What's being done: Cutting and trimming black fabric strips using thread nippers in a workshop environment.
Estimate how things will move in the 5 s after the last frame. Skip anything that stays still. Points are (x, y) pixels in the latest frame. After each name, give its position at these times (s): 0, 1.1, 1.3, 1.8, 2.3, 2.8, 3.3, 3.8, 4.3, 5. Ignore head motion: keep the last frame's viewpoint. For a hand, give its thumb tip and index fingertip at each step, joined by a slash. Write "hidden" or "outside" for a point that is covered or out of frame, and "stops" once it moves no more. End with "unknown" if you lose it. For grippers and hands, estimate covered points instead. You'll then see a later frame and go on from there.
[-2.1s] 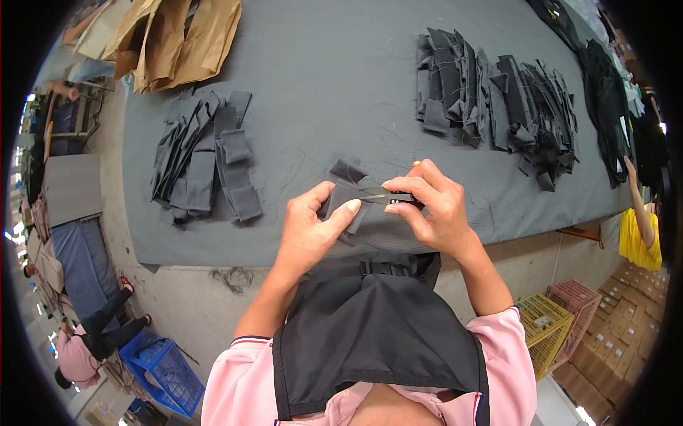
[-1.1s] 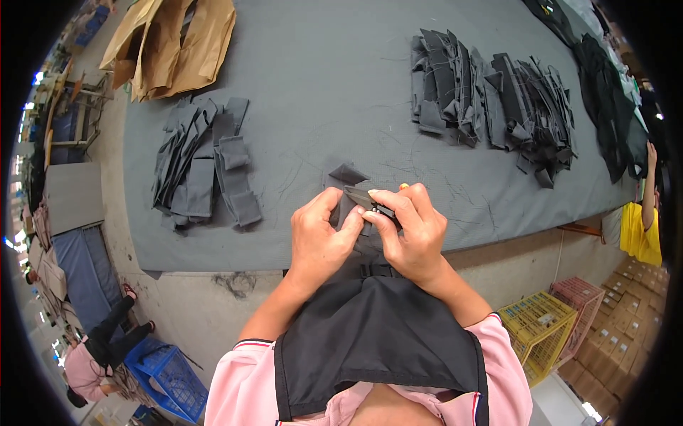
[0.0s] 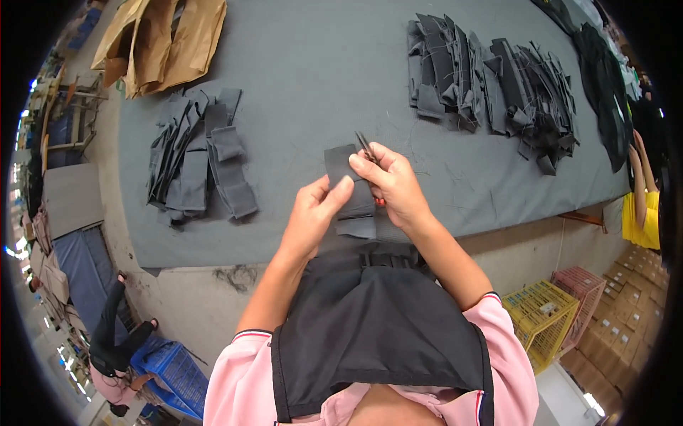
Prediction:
black thread nippers with orange cord: (369, 158) (387, 210) (383, 210) (368, 220) (367, 219) (343, 223) (483, 205) (473, 100) (458, 127) (424, 184)
dark fabric strip with folded loops: (352, 192) (340, 191) (346, 194) (352, 199) (350, 198) (201, 188) (167, 183) (165, 174) stops
black and grey fabric strip with folded loops: hidden hidden hidden hidden hidden hidden hidden (455, 72) (404, 133) (367, 134)
left hand: (347, 176)/(355, 186) (329, 167)/(342, 179) (338, 174)/(333, 202) (350, 178)/(350, 198) (345, 178)/(347, 197) (174, 188)/(206, 186) (149, 189)/(163, 198) (152, 171)/(157, 175) (390, 148)/(384, 123) (372, 151)/(374, 127)
right hand: (356, 163)/(364, 163) (375, 217)/(379, 201) (375, 214)/(380, 197) (371, 225)/(375, 212) (371, 224)/(376, 212) (324, 225)/(301, 219) (497, 185)/(495, 168) (456, 87)/(467, 84) (394, 167)/(402, 144) (407, 168)/(394, 165)

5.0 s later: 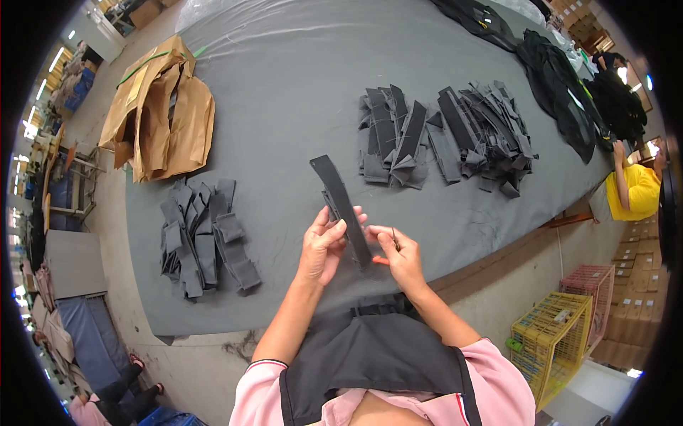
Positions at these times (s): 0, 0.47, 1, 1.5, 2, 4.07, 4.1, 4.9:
black thread nippers with orange cord: (396, 241) (358, 226) (376, 223) (364, 243) (362, 252) (383, 252) (393, 236) (345, 286)
black and grey fabric strip with folded loops: (341, 209) (350, 220) (350, 240) (336, 258) (340, 269) (342, 286) (342, 285) (335, 302)
left hand: (347, 222)/(348, 202) (342, 239)/(338, 212) (336, 218)/(339, 230) (321, 223)/(335, 241) (328, 230)/(343, 250) (342, 245)/(350, 267) (342, 245)/(349, 267) (349, 261)/(352, 280)
right hand: (379, 230)/(369, 230) (362, 230)/(361, 200) (368, 247)/(352, 235) (367, 252)/(364, 230) (371, 260)/(360, 241) (361, 266)/(359, 264) (369, 259)/(370, 258) (364, 282)/(357, 276)

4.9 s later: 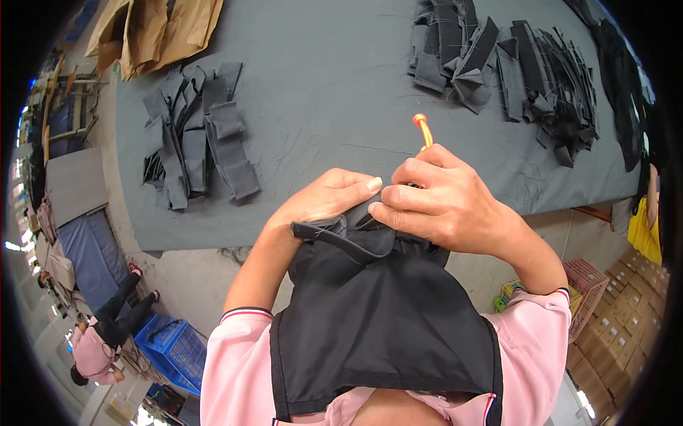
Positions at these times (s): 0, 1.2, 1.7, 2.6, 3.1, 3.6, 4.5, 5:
black thread nippers with orange cord: (374, 216) (371, 220) (367, 224) (418, 192) (439, 185) (391, 184) (401, 160) (400, 196)
black and grey fabric strip with folded loops: (352, 231) (347, 237) (347, 237) (384, 145) (364, 136) (347, 128) (329, 124) (338, 133)
left hand: (380, 179)/(378, 205) (388, 193)/(395, 216) (390, 196)/(395, 218) (371, 166)/(366, 134) (361, 181)/(348, 135) (361, 173)/(328, 134) (341, 151)/(345, 131) (324, 135)/(355, 128)
right hand: (399, 215)/(393, 206) (397, 230)/(407, 231) (397, 232)/(385, 226) (400, 196)/(390, 181) (405, 177)/(408, 159) (395, 194)/(398, 170) (388, 175)/(395, 155) (393, 204)/(399, 184)

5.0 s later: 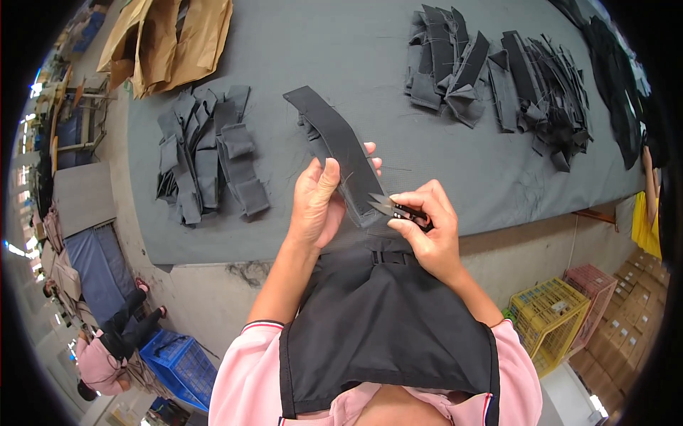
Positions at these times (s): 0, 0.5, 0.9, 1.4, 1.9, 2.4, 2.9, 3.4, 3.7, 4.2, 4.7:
black thread nippers with orange cord: (400, 210) (401, 221) (400, 197) (392, 203) (402, 191) (399, 196) (398, 203) (372, 207) (375, 202) (367, 225) (408, 165)
black and grey fabric strip with folded loops: (341, 152) (341, 151) (344, 146) (350, 152) (347, 149) (355, 152) (355, 155) (365, 161) (368, 163) (356, 153) (369, 146)
left hand: (329, 155)/(358, 147) (330, 159)/(352, 145) (337, 164)/(361, 146) (342, 172)/(365, 154) (331, 165)/(352, 150) (336, 169)/(357, 158) (341, 178)/(359, 158) (348, 181)/(385, 172) (346, 184)/(385, 175) (337, 159)/(368, 158) (361, 169)/(365, 150)
right hand: (395, 217)/(399, 198) (395, 225)/(399, 210) (397, 206)/(400, 187) (387, 207)/(392, 190) (400, 199)/(404, 181) (392, 203)/(397, 184) (390, 209)/(395, 191) (370, 210)/(374, 196) (373, 207)/(377, 193) (348, 233)/(358, 215) (381, 167)/(387, 153)

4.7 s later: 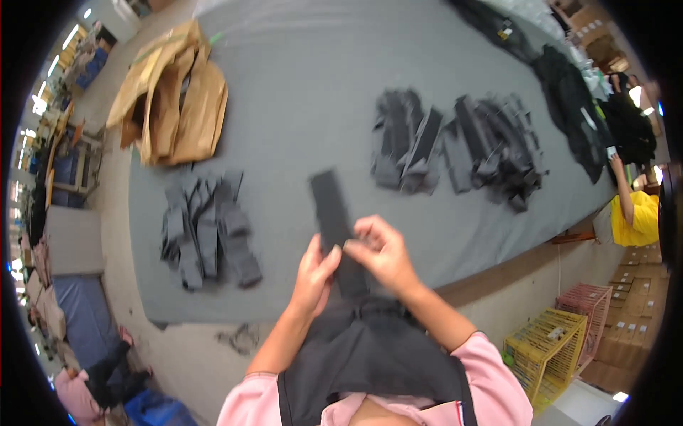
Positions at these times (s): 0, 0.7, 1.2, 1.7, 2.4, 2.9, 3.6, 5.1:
black thread nippers with orange cord: (368, 241) (371, 250) (375, 247) (374, 248) (354, 251) (390, 232) (375, 237) (388, 238)
black and grey fabric strip with folded loops: (337, 229) (328, 255) (333, 246) (335, 254) (341, 263) (352, 276) (343, 273) (345, 272)
left hand: (332, 248)/(334, 232) (327, 248)/(329, 240) (331, 243)/(339, 237) (335, 251)/(342, 244) (350, 262)/(355, 252) (351, 267)/(362, 248) (342, 244)/(356, 230) (350, 256)/(360, 244)
right hand: (347, 245)/(351, 233) (359, 253)/(366, 235) (372, 254)/(375, 237) (373, 253)/(375, 240) (361, 256)/(360, 244) (367, 241)/(368, 239) (367, 244)/(373, 228) (385, 244)/(385, 229)

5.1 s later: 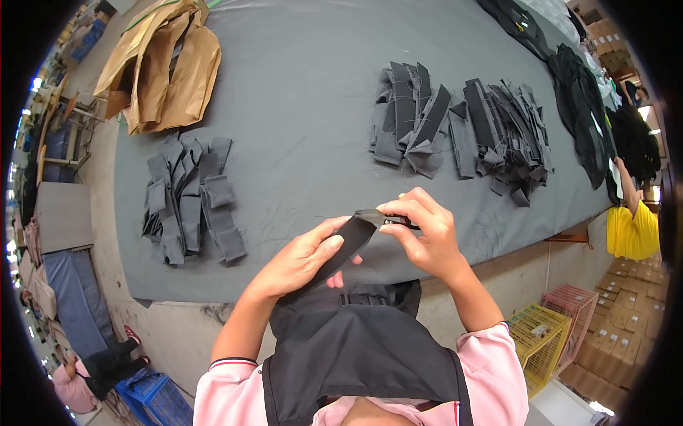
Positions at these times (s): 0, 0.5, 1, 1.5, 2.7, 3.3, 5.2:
black thread nippers with orange cord: (386, 219) (391, 216) (383, 190) (389, 187) (364, 174) (381, 191) (364, 240)
black and grey fabric strip with folded loops: (336, 253) (343, 220) (335, 217) (350, 221) (342, 208) (349, 217) (311, 254)
left hand: (342, 236)/(355, 222) (343, 231)/(344, 207) (334, 224)/(336, 196) (361, 249)/(333, 182) (346, 215)/(342, 188) (353, 233)/(347, 202) (310, 247)/(317, 232)
right hand: (382, 226)/(384, 209) (383, 219)/(383, 206) (379, 199)/(376, 185) (372, 201)/(371, 192) (352, 177)/(347, 175) (365, 180)/(362, 184) (356, 244)/(358, 228)

